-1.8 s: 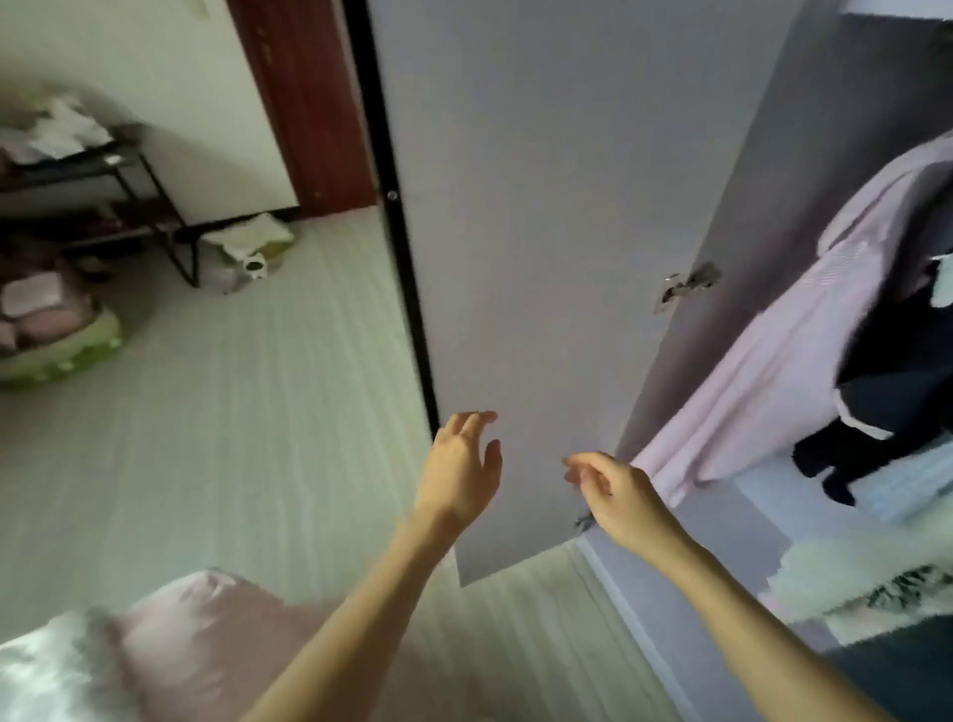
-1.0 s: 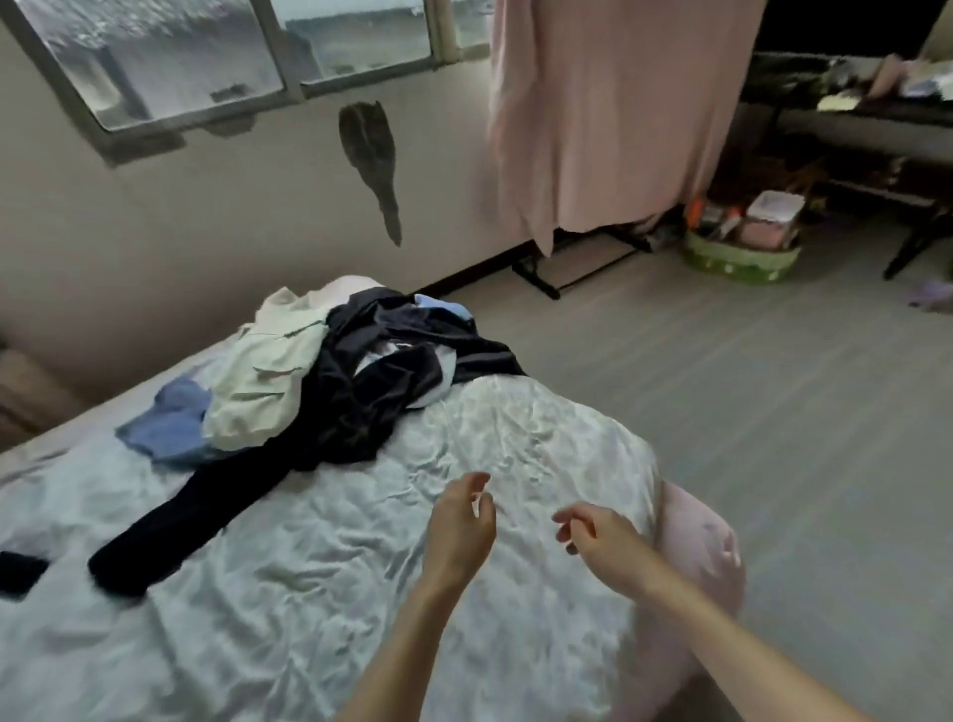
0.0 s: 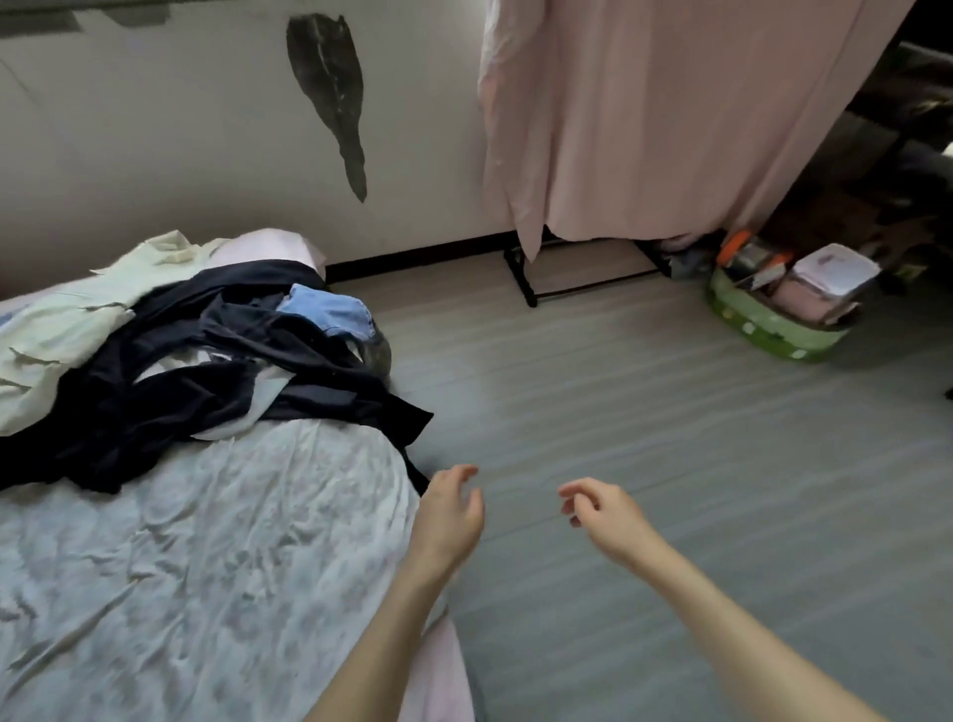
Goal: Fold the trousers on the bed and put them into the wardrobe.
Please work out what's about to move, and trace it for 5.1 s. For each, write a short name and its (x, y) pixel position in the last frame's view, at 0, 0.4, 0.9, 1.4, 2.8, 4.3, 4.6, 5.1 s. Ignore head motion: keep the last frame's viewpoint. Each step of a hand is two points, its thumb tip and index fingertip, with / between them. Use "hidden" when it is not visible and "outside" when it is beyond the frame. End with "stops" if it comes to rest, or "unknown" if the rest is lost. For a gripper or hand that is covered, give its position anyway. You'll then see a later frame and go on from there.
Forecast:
beige cargo trousers: (74, 320) (74, 320) (74, 320) (74, 320) (218, 287) (320, 424) (312, 406) (261, 352)
left hand: (473, 487)/(475, 465) (516, 416)/(512, 403) (379, 344)/(375, 339) (209, 308)/(197, 310) (160, 269)/(172, 278) (352, 472)/(352, 462) (294, 394)/(295, 399) (162, 257)/(172, 261)
right hand: (580, 502)/(555, 497) (597, 413)/(573, 413) (445, 314)/(427, 325) (269, 259)/(255, 270) (230, 231)/(248, 229) (396, 400)/(390, 410) (365, 374)/(353, 373) (243, 247)/(239, 244)

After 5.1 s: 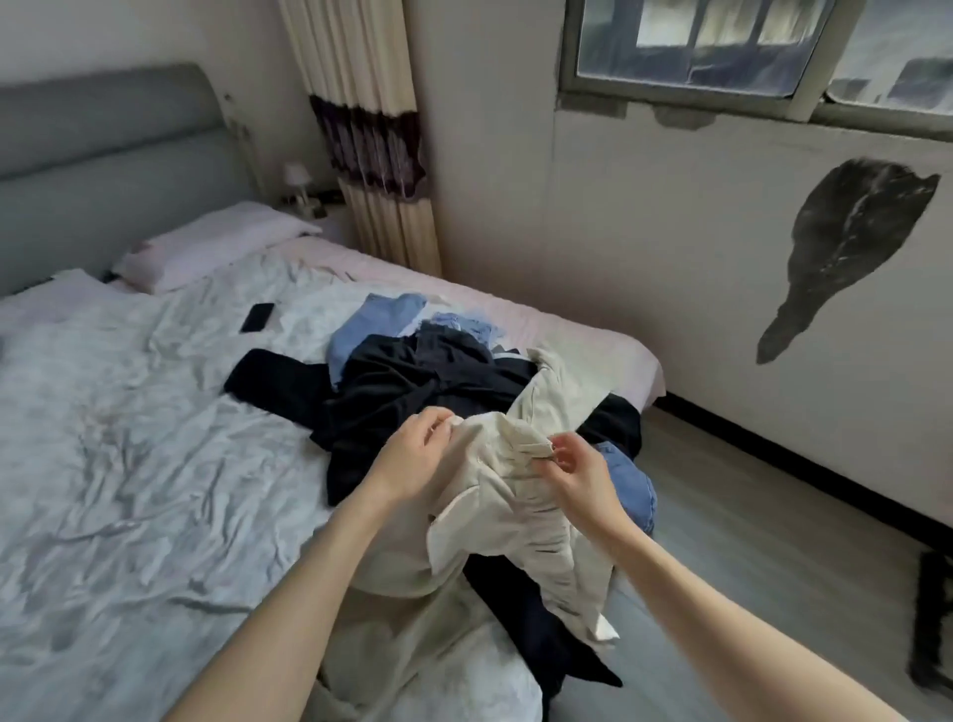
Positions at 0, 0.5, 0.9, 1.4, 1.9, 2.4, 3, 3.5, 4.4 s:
beige cargo trousers: (484, 514) (499, 488) (436, 527) (397, 552) outside hidden hidden hidden hidden
left hand: (452, 421)/(461, 423) (509, 387)/(477, 374) (410, 413)/(394, 414) (315, 409)/(319, 414) outside unknown
right hand: (535, 458)/(533, 454) (634, 398)/(615, 338) (598, 436)/(599, 395) (623, 420)/(629, 405) outside unknown

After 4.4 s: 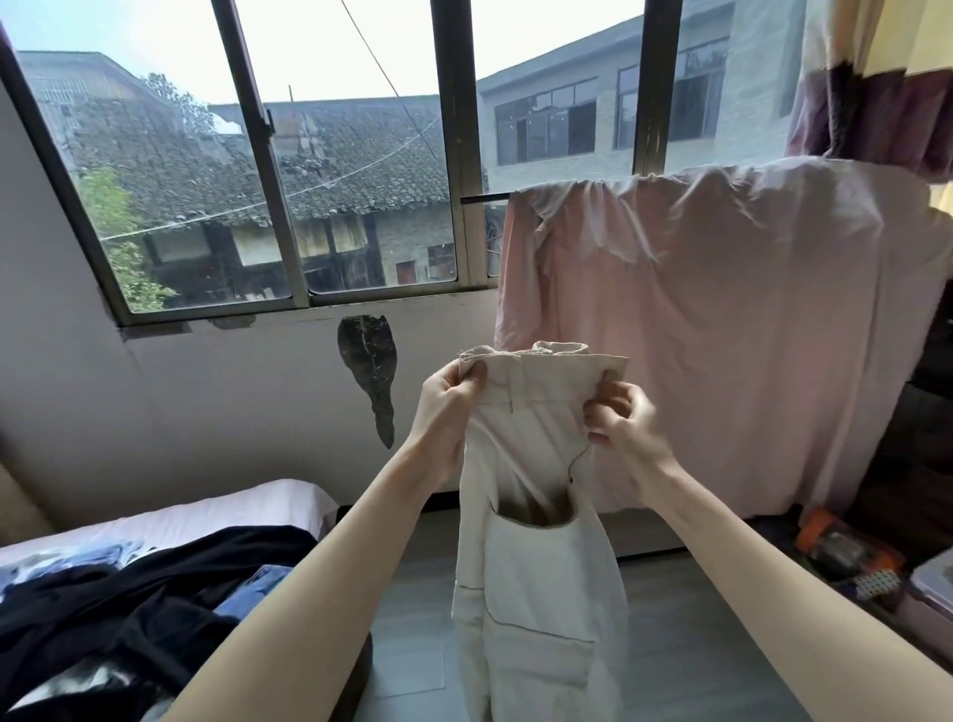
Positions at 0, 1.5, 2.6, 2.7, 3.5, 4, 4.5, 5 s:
beige cargo trousers: (539, 551) outside outside outside outside outside outside outside
left hand: (486, 369)/(505, 357) (267, 529)/(272, 514) outside outside outside outside outside outside
right hand: (591, 404)/(588, 387) (324, 654)/(352, 518) outside outside outside outside outside outside

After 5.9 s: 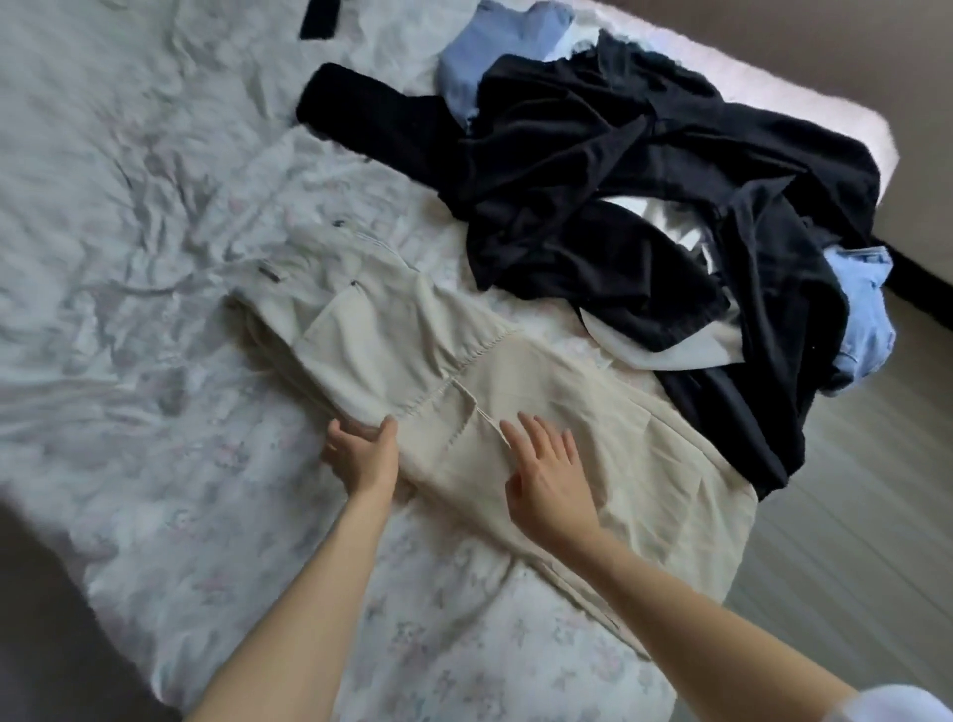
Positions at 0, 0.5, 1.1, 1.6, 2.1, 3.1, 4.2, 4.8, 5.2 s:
beige cargo trousers: (499, 417) (453, 398) (486, 372) (528, 447) (531, 459) (517, 442) (502, 445) (566, 482) (555, 482)
left hand: (391, 412)/(340, 423) (282, 293)/(283, 306) (405, 352)/(448, 343) (413, 467)/(446, 474) (440, 405)/(410, 373) (406, 377)/(391, 368) (446, 442)/(470, 412) (522, 536)/(526, 530) (386, 455)/(385, 478)
right hand: (523, 474)/(507, 424) (429, 384)/(421, 362) (515, 193)/(457, 225) (565, 388)/(558, 377) (460, 395)/(443, 364) (482, 374)/(468, 346) (516, 268)/(496, 301) (622, 421)/(620, 406) (516, 342)/(515, 334)

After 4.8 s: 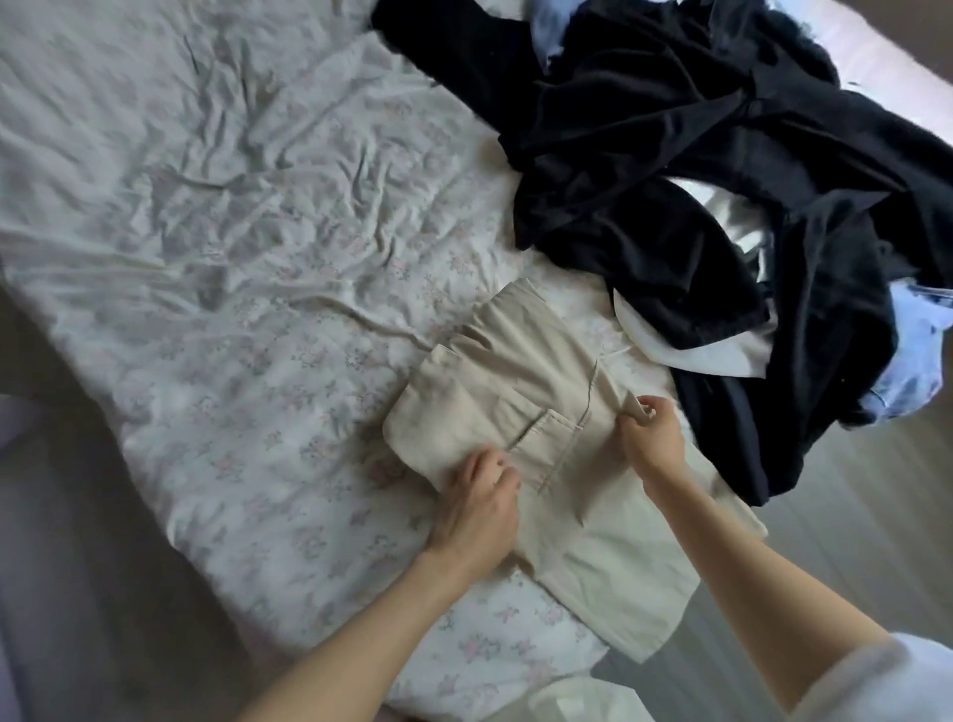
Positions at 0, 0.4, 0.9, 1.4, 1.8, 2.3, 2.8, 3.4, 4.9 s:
beige cargo trousers: (558, 462) (549, 458) (549, 447) (543, 456) (548, 454) (424, 354) (498, 393) (500, 404) (501, 411)
left hand: (504, 499)/(510, 495) (398, 395)/(393, 414) (391, 419)/(392, 418) (462, 402)/(413, 382) (460, 400)/(448, 380) (322, 302)/(287, 269) (521, 536)/(533, 494) (495, 504)/(501, 519) (366, 427)/(387, 440)
right hand: (629, 418)/(632, 402) (545, 318)/(547, 309) (542, 271)/(543, 283) (496, 388)/(486, 362) (536, 399)/(549, 365) (454, 320)/(454, 307) (579, 377)/(602, 376) (626, 359)/(624, 335) (524, 288)/(531, 284)

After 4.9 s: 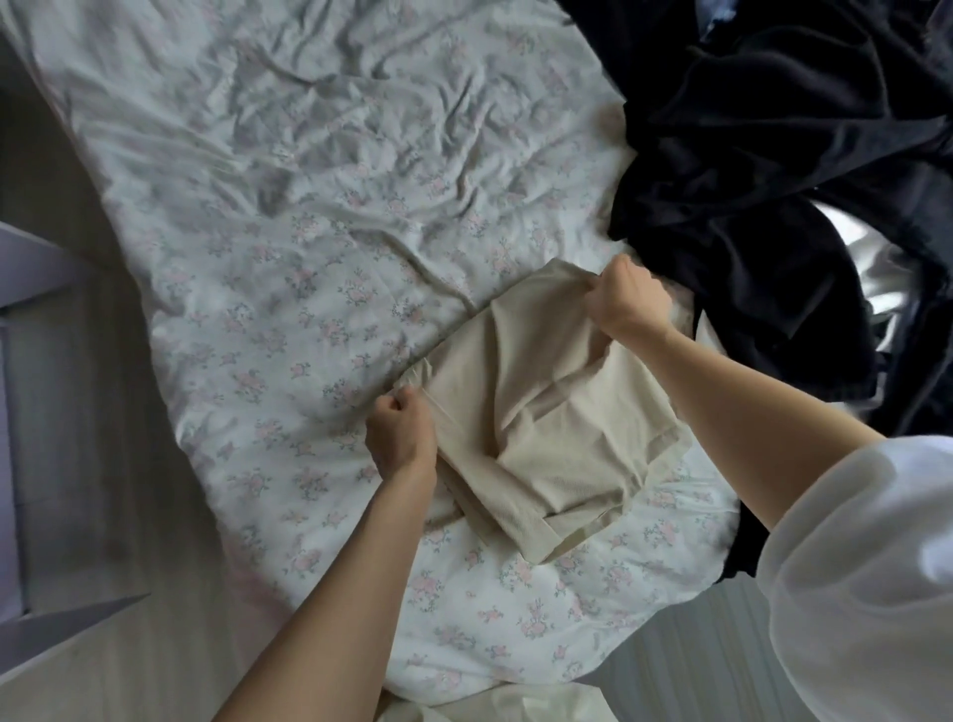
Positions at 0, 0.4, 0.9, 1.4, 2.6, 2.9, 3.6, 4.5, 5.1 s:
beige cargo trousers: (543, 409) (543, 413) (545, 418) (542, 402) (546, 407) (548, 406) (563, 386) hidden hidden
left hand: (399, 387)/(416, 406) (384, 375)/(393, 401) (399, 372)/(399, 385) (368, 365)/(373, 389) (535, 546)/(518, 582) (464, 459)/(428, 452) (535, 341)/(499, 305) unknown
right hand: (606, 283)/(614, 281) (592, 265)/(594, 266) (554, 258)/(567, 263) (618, 238)/(614, 236) (713, 409)/(705, 415) (683, 428)/(692, 434) (603, 420)/(661, 415) unknown

